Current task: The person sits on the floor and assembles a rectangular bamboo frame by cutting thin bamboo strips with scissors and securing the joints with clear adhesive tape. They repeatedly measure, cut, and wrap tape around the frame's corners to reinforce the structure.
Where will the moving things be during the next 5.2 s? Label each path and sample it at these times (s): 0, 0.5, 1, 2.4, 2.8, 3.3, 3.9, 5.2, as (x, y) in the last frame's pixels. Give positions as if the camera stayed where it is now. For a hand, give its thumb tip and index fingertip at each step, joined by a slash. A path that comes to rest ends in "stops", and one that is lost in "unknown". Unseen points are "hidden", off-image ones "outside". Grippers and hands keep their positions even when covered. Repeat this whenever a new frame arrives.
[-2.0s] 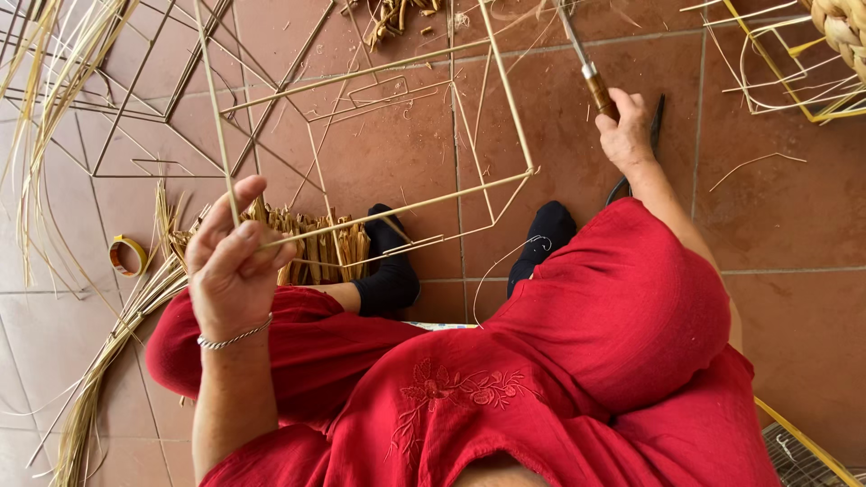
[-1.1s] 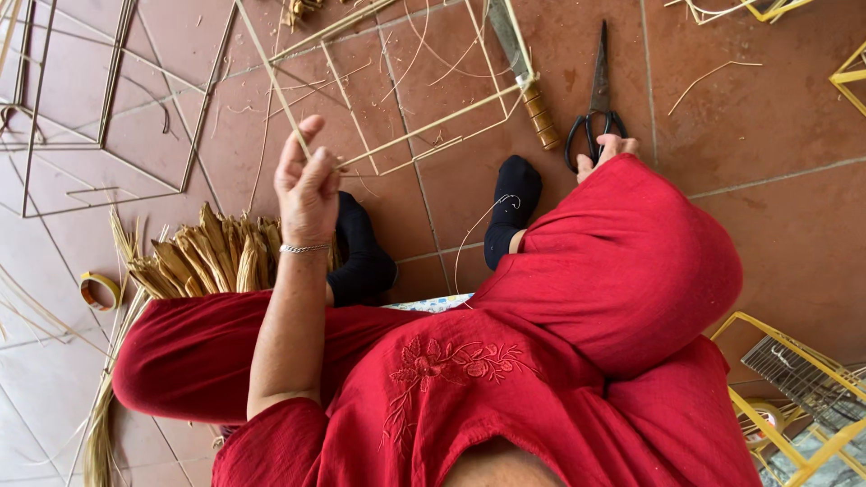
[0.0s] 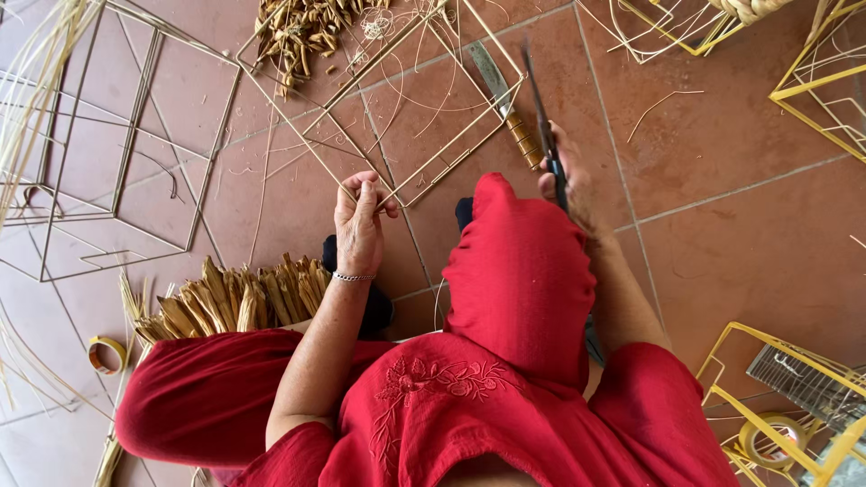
large black-handled scissors: (545, 129) (532, 117) (543, 125) (532, 111) (562, 108) (594, 163) (575, 157) (575, 157)
left hand: (365, 184)/(372, 176) (365, 186)/(371, 182) (365, 185)/(369, 180) (366, 183)/(369, 178) (367, 185)/(371, 180) (350, 173)/(310, 159) (523, 70)/(523, 70) (521, 86)/(516, 86)
right hand: (550, 156)/(547, 126) (504, 166)/(546, 111) (547, 138)/(521, 137) (508, 144)/(537, 107) (534, 120)/(541, 110) (574, 187)/(609, 143) (520, 97)/(522, 77) (525, 96)/(520, 94)

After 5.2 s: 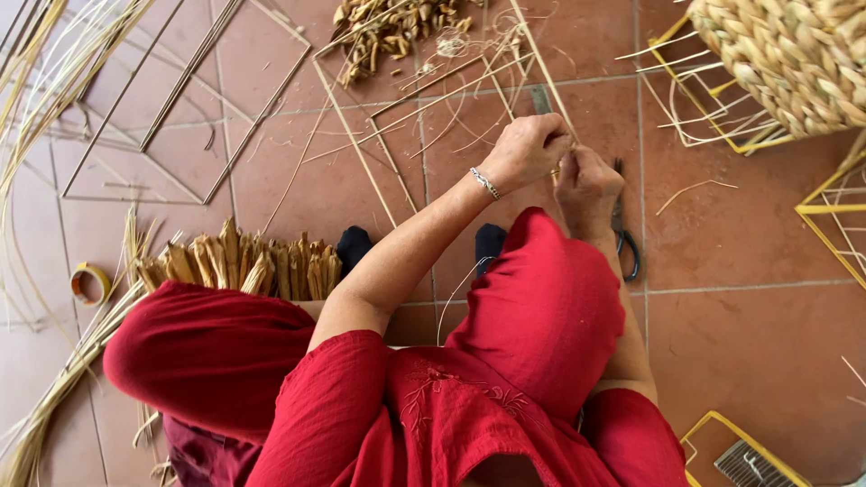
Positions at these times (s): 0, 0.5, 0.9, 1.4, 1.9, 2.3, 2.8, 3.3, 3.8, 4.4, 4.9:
rectangular box-shaped wire frame: (440, 101) (451, 112) (423, 120) (418, 119) (400, 145) (429, 153) (459, 82) (470, 120) (452, 92) (326, 154) (235, 178)
knife with wooden handle: (544, 108) (544, 108) (544, 108) (544, 108) (552, 153) (542, 159) (597, 180) (594, 186) (588, 189) (509, 163) (527, 53)
left hand: (570, 137)/(565, 135) (366, 156)/(363, 141) (339, 148)/(349, 135) (323, 138)/(342, 131) (255, 164)/(285, 152) (313, 173)/(330, 163) (345, 77)/(357, 58) (363, 155)/(374, 143) (296, 93)/(317, 79) (192, 213)/(216, 195) (74, 277)/(95, 246)
right hand: (571, 147)/(567, 144) (572, 146)/(560, 132) (548, 149)/(531, 154) (554, 162)/(539, 160) (550, 207)/(572, 177) (560, 203)/(579, 176) (585, 224)/(611, 201) (581, 242)/(604, 218) (577, 238)/(600, 212) (552, 196)/(554, 170) (536, 79)/(546, 63)

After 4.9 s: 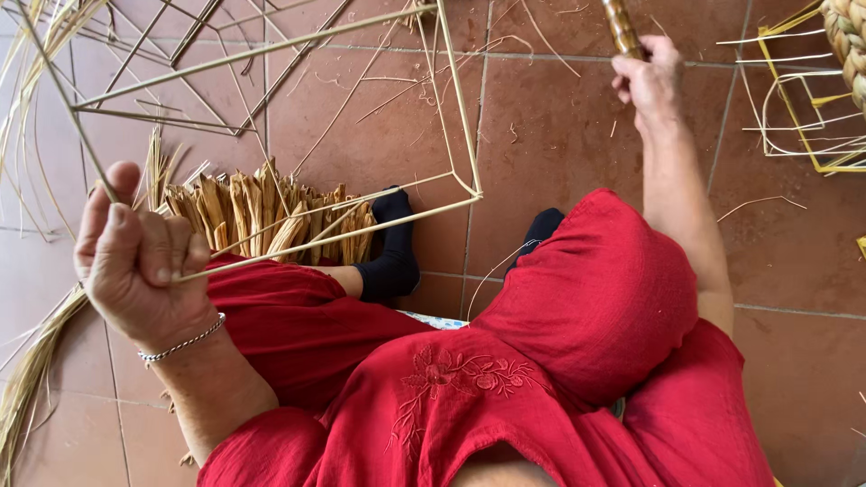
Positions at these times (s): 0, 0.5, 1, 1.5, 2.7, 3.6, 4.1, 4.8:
rectangular box-shaped wire frame: (277, 115) (267, 143) (273, 146) (271, 125) (541, 105) (618, 39) (582, 23) (568, 55)
knife with wooden handle: (618, 20) (445, 120) (517, 42) (584, 14) (661, 136) (653, 170) stops
bundle of dried tan stalks: (264, 219) (264, 219) (264, 219) (264, 219) (264, 219) (264, 219) (279, 240) (292, 259)
left hand: (112, 207)/(134, 175) (61, 226)/(82, 182) (79, 238)/(100, 193) (105, 228)/(128, 187) (419, 109)/(439, 93) (351, 117)/(334, 91) unknown
right hand: (613, 52)/(628, 34) (497, 128)/(489, 131) (559, 77)/(548, 77) (625, 24)/(613, 32) (643, 169)/(679, 154) (701, 128)/(710, 113) (683, 103)/(677, 43) (656, 104)/(668, 91)

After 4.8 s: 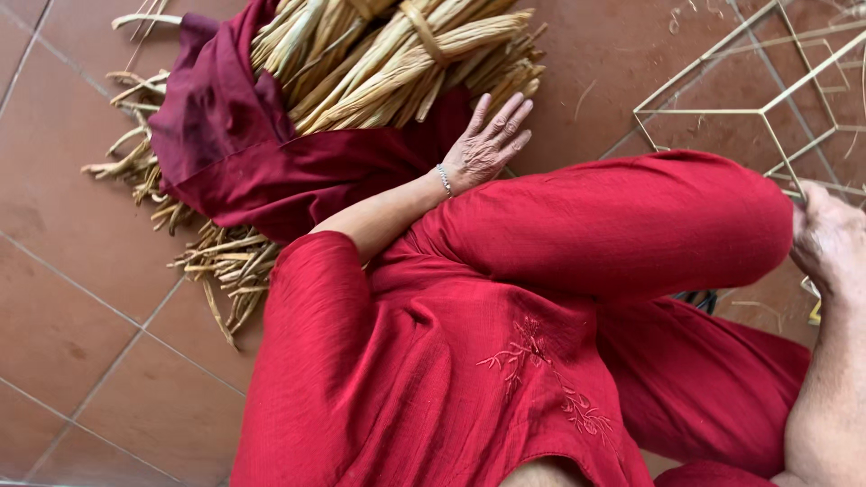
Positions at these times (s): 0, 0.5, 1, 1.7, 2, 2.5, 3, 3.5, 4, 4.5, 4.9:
rectangular box-shaped wire frame: (771, 101) (794, 145) (756, 105) (770, 19) (775, 3) outside outside (809, 80) (855, 159) stops
yellowish tape roll with orange and white core: hidden hidden outside outside outside (507, 461) (511, 460) (600, 477) outside outside (864, 242)
bundle of dried tan stalks: (386, 61) outside outside stops
left hand: (507, 148)/(531, 115) (432, 68)/(450, 47) outside outside outside outside outside (637, 45)/(660, 22) (686, 125)/(751, 101) (699, 200)/(752, 192) (673, 196)/(721, 194)
right hand: (778, 195)/(791, 193) (750, 234)/(758, 215) (723, 185)/(746, 161) (797, 189)/(857, 202) (605, 404)/(604, 406) (494, 409)/(500, 434) (506, 444)/(497, 438) (546, 432)/(548, 438) (829, 340)/(832, 307) (813, 285)/(778, 243) (751, 251)/(753, 239)

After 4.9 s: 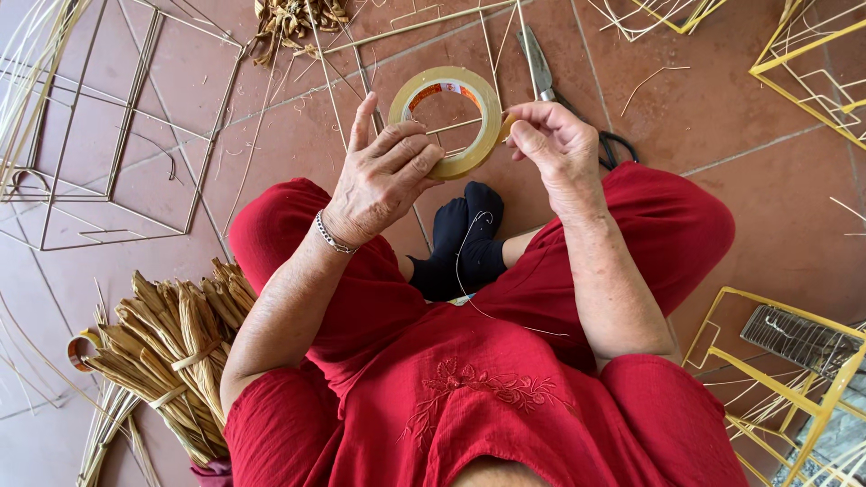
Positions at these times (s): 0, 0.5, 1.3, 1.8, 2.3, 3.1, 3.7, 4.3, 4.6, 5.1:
knife with wooden handle: (540, 74) (540, 74) (540, 74) (540, 74) (540, 74) (545, 99) (551, 93) stops
large black-handled scissors: (598, 139) (598, 139) (598, 139) (598, 139) (598, 139) (598, 153) (587, 125) (582, 157) (584, 142) (576, 141)
yellowish tape roll with orange and white core: (445, 122) (469, 180) (453, 152) (435, 168) (453, 198) (431, 180) (434, 184) (432, 143) (434, 130) (436, 129)
left hand: (439, 177)/(440, 150) (470, 191)/(469, 161) (444, 148)/(444, 145) (435, 144)/(437, 151) (458, 168)/(471, 167) (432, 155)/(427, 143) (437, 151)/(435, 145) (413, 95)/(421, 107) (407, 76)/(417, 90) (406, 78)/(416, 92)
right hand: (518, 124)/(514, 113) (535, 125)/(541, 128) (539, 98)/(537, 100) (534, 122)/(536, 123) (538, 138)/(533, 139) (573, 141)/(579, 126) (578, 138)/(608, 121) (557, 206)/(602, 152) (555, 193)/(607, 139) (552, 191)/(603, 139)

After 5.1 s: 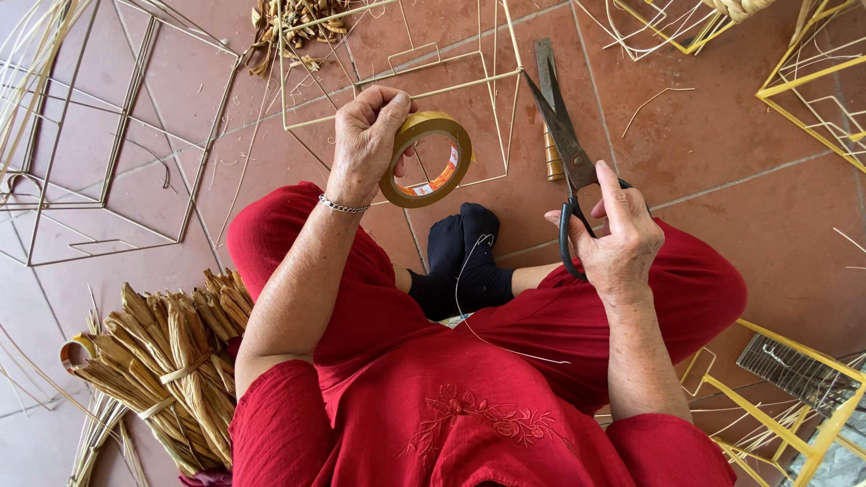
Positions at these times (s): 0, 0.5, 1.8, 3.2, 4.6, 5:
rectangular box-shaped wire frame: (402, 84) (405, 86) (410, 94) (421, 109) stops
large black-handled scissors: (574, 165) (570, 167) (574, 188) (634, 187) (622, 200) (610, 204)
yellowish tape roll with orange and white core: (425, 160) (426, 165) (432, 174) (457, 215) stops
left hand: (401, 95)/(412, 110) (406, 103)/(417, 117) (414, 115)/(423, 128) (465, 165)/(468, 165) stops
right hand: (548, 212)/(601, 163) (542, 216)/(592, 166) (551, 232)/(597, 185) (649, 239)/(663, 170) (631, 253)/(646, 188) (623, 254)/(638, 190)

